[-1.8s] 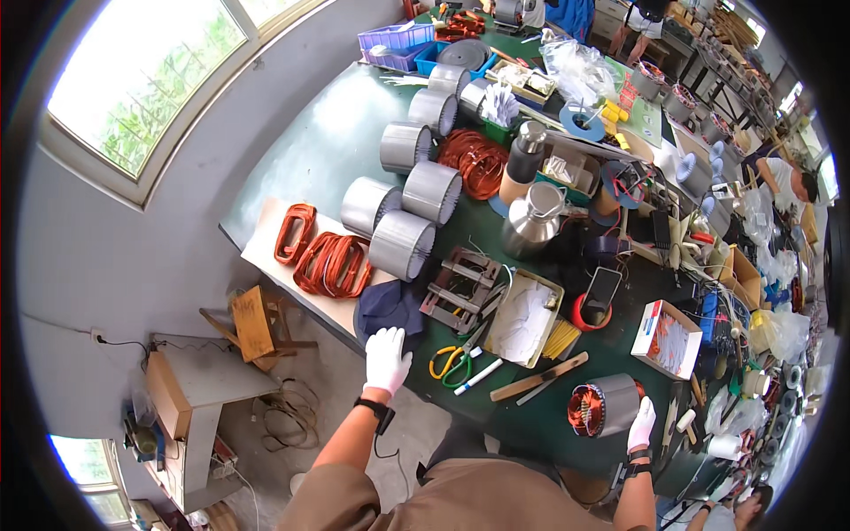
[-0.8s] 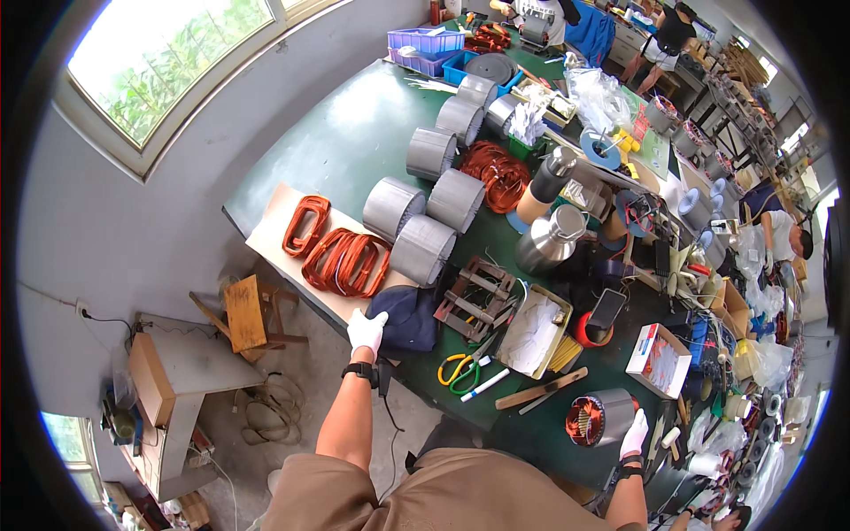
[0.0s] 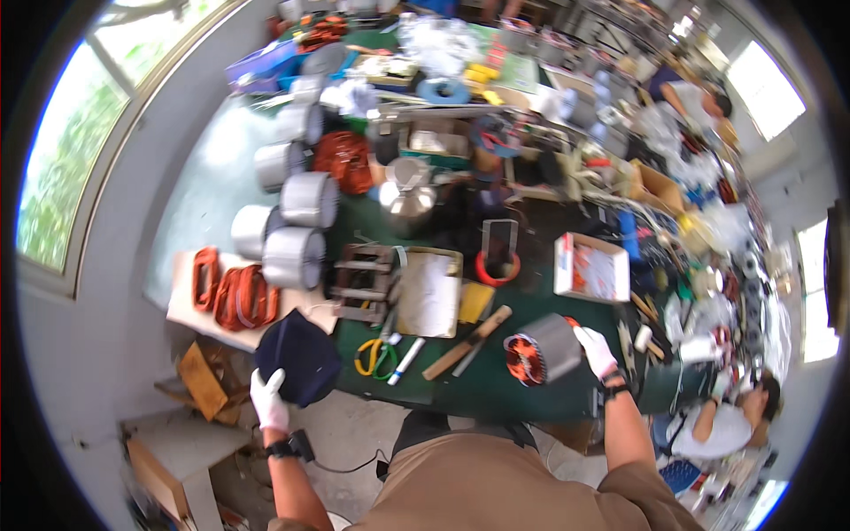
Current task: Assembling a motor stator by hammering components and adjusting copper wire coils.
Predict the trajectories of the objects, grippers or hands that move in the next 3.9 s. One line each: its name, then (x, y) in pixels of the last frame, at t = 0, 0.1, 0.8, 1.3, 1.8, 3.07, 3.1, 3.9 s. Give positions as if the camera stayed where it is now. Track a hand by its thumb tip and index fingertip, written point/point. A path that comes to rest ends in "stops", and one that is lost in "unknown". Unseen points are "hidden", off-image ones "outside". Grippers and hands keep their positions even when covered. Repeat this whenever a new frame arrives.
dark blue cloth pad: (297, 358) (308, 360) (548, 396) (568, 363) (568, 361) (585, 352) stops
steel stator with copper windings: (542, 350) (558, 351) (612, 315) (612, 315) (612, 315) (641, 372) (642, 373) (652, 371)
left hand: (281, 372)/(271, 358) (287, 375)/(274, 357) (533, 392)/(528, 378) (556, 392)/(562, 381) (547, 379)/(550, 357) (573, 357)/(571, 369) (573, 355)/(572, 368) (583, 373)/(586, 355)
right hand: (577, 332)/(572, 335) (578, 336)/(576, 336) (596, 360)/(592, 364) (567, 389)/(568, 379) (566, 392)/(570, 377) (609, 396)/(608, 404) (610, 395)/(609, 402) (579, 409)/(587, 406)

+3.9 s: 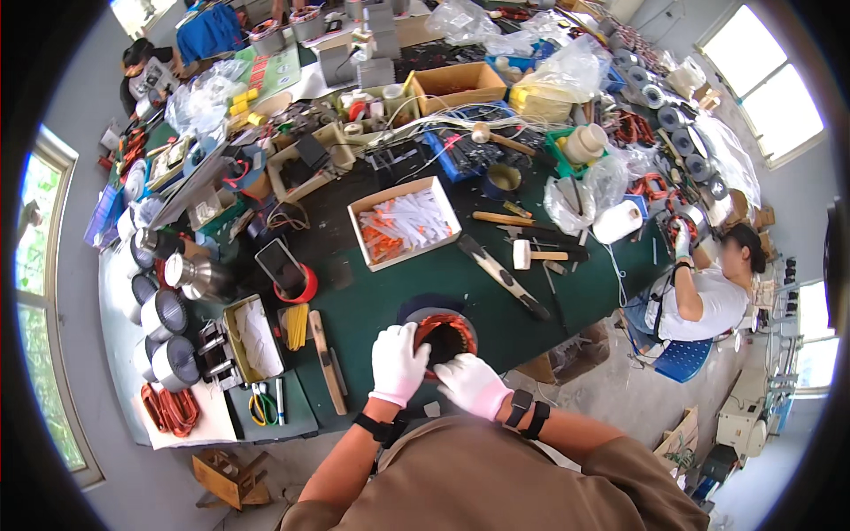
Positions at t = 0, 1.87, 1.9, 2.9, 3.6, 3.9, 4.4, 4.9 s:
flat stick with black taped ends: (503, 277) (484, 312) (484, 316) (459, 304) (459, 313) (459, 313) (458, 304) (457, 287)
left hand: (424, 345)/(415, 327) (480, 369)/(462, 368) (481, 369)/(463, 369) (462, 382)/(445, 386) (452, 371)/(437, 371) (454, 356)/(442, 360) (442, 366)/(442, 355) (378, 376)/(378, 365)
right hand: (441, 386)/(447, 380) (512, 361)/(526, 357) (512, 365)/(524, 364) (502, 355)/(513, 349) (495, 353)/(504, 347) (487, 357)/(494, 344) (497, 350)/(508, 345) (488, 344)/(499, 331)

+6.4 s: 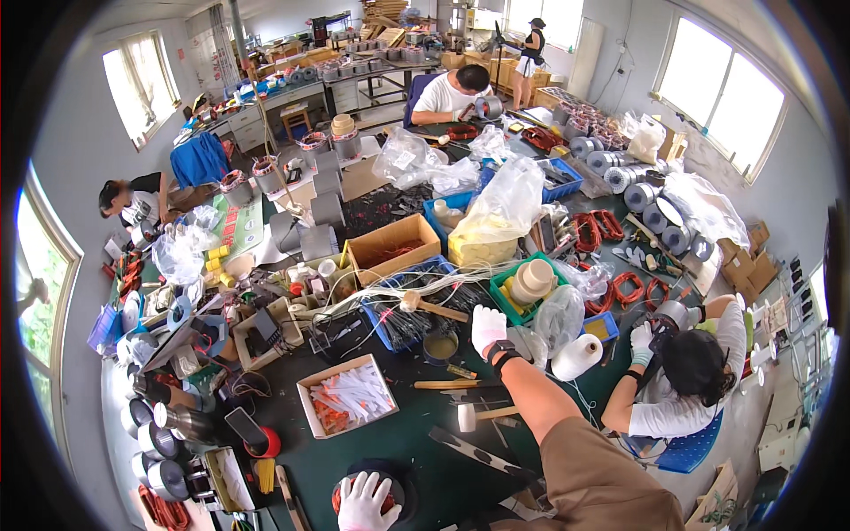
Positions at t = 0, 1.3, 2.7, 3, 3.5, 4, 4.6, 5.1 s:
large beige-headed mallet with wooden handle: (433, 308) (433, 494) (411, 524) (396, 470) (432, 465) outside (419, 457) outside
left hand: (396, 508)/(386, 480) (383, 514)/(361, 489) (336, 493)/(330, 472) (322, 491)/(323, 472) (322, 497)/(324, 476) (326, 482)/(338, 466) (336, 510)/(342, 494) (335, 500)/(343, 483)
right hand: (478, 322)/(479, 314) (454, 521)/(461, 520) outside (454, 501)/(458, 500) (455, 509)/(456, 513) outside (473, 486)/(473, 496) outside

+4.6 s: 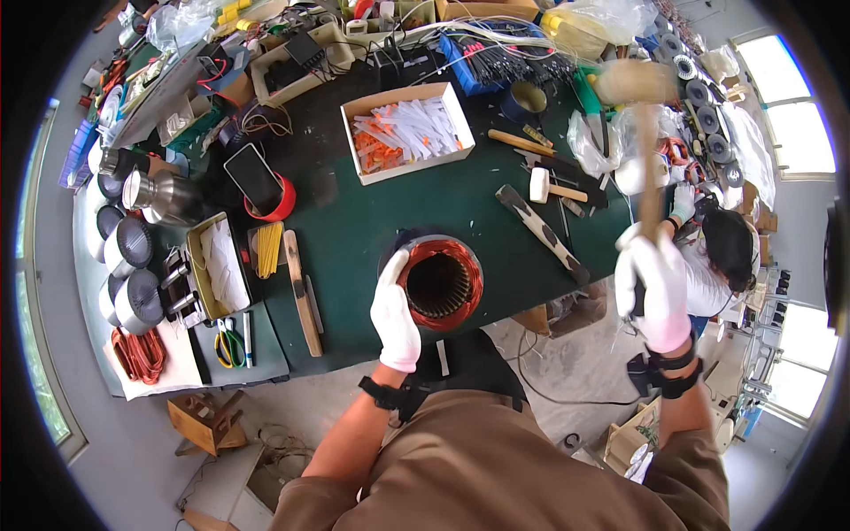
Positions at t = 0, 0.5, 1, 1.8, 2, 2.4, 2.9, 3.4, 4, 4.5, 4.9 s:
large beige-headed mallet with wooden handle: (645, 153) (476, 318) (496, 281) (525, 239) (469, 325) (507, 323) (527, 240) (592, 202) (484, 275) (490, 288) (546, 211)
left hand: (390, 278)/(399, 254) (392, 262)/(402, 238) (379, 273)/(395, 252) (376, 274)/(387, 251) (379, 265)/(393, 243) (405, 270)/(403, 243) (424, 326)/(394, 267) (435, 325)/(388, 261) (427, 330)/(399, 267) (436, 318)/(420, 281) (464, 309)/(448, 307)
right hand: (635, 238)/(624, 256) (527, 351)/(535, 355) (543, 350)/(556, 354) (550, 321)/(562, 325) (519, 364)/(530, 360) (555, 348)/(566, 339) (556, 315)/(564, 317) (549, 300)/(550, 312) (521, 341)/(541, 329) (553, 326)/(570, 312) (567, 292)/(582, 286)

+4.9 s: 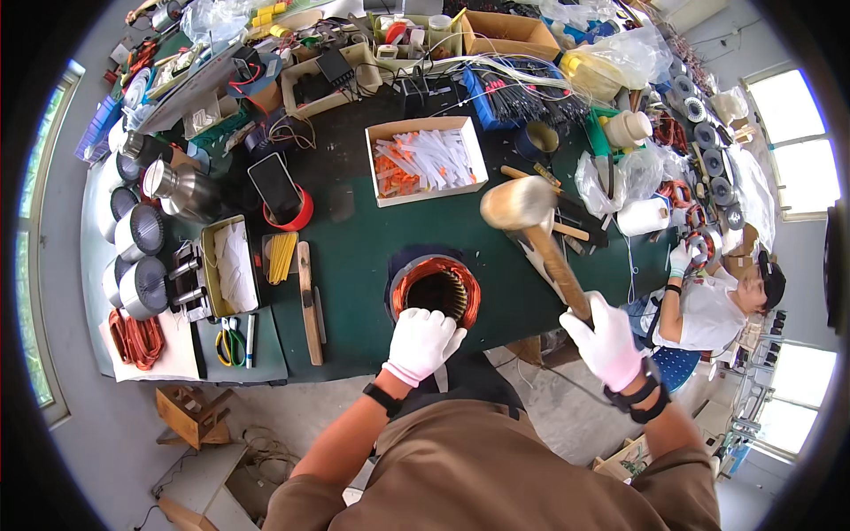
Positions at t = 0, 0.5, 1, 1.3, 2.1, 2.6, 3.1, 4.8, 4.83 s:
large beige-headed mallet with wooden handle: (545, 248) (508, 321) (507, 328) (525, 283) (488, 321) (510, 326) (477, 281) (517, 262) (516, 262)
left hand: (461, 334)/(447, 332) (464, 334)/(450, 326) (468, 333)/(456, 325) (468, 328)/(455, 328) (465, 345)/(448, 339) (460, 347)/(448, 337) (474, 339)/(465, 330) (427, 350)/(412, 286) (428, 349)/(412, 284)
right hand: (558, 324)/(573, 319) (509, 377)/(512, 383) (515, 380)/(529, 376) (538, 344)/(554, 337) (523, 367)/(540, 359) (544, 356)/(560, 352) (509, 323)/(529, 328) (527, 301)/(538, 294) (527, 302)/(537, 296)

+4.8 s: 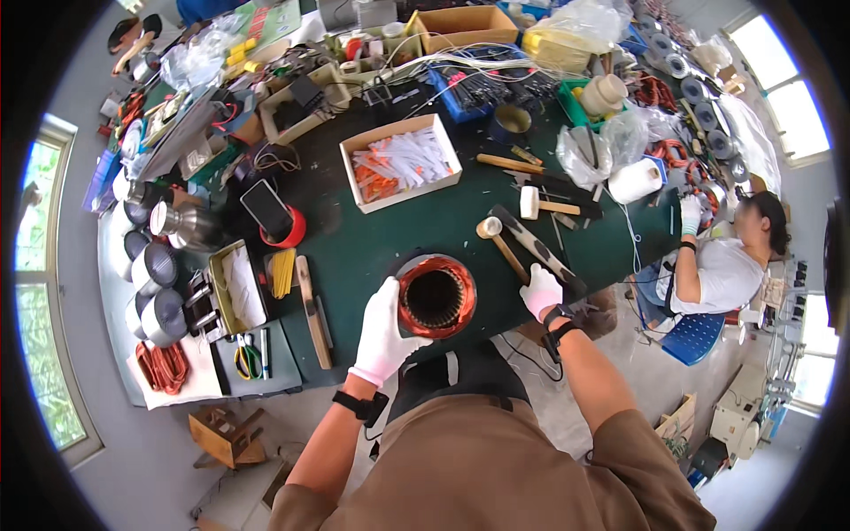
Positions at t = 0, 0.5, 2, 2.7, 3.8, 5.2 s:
steel stator with copper windings: (436, 296) (431, 299) (426, 305) (419, 301) (420, 288) (420, 288)
large beige-headed mallet with wooden handle: (506, 248) (463, 338) (518, 258) stops
beige stepped cylindrical forming plug: (603, 94) (603, 94) (603, 94) (603, 94) (593, 97) (425, 317)
left hand: (421, 344)/(394, 284) (427, 348)/(396, 286) (401, 309)/(391, 282) (392, 305)/(373, 290) (385, 331)/(361, 346) (362, 346)/(360, 345)
right hand: (522, 286)/(531, 279) (487, 385)/(503, 391) (449, 310)/(465, 296) (465, 312)/(474, 291) (580, 88)/(593, 75) (441, 337)/(440, 294)

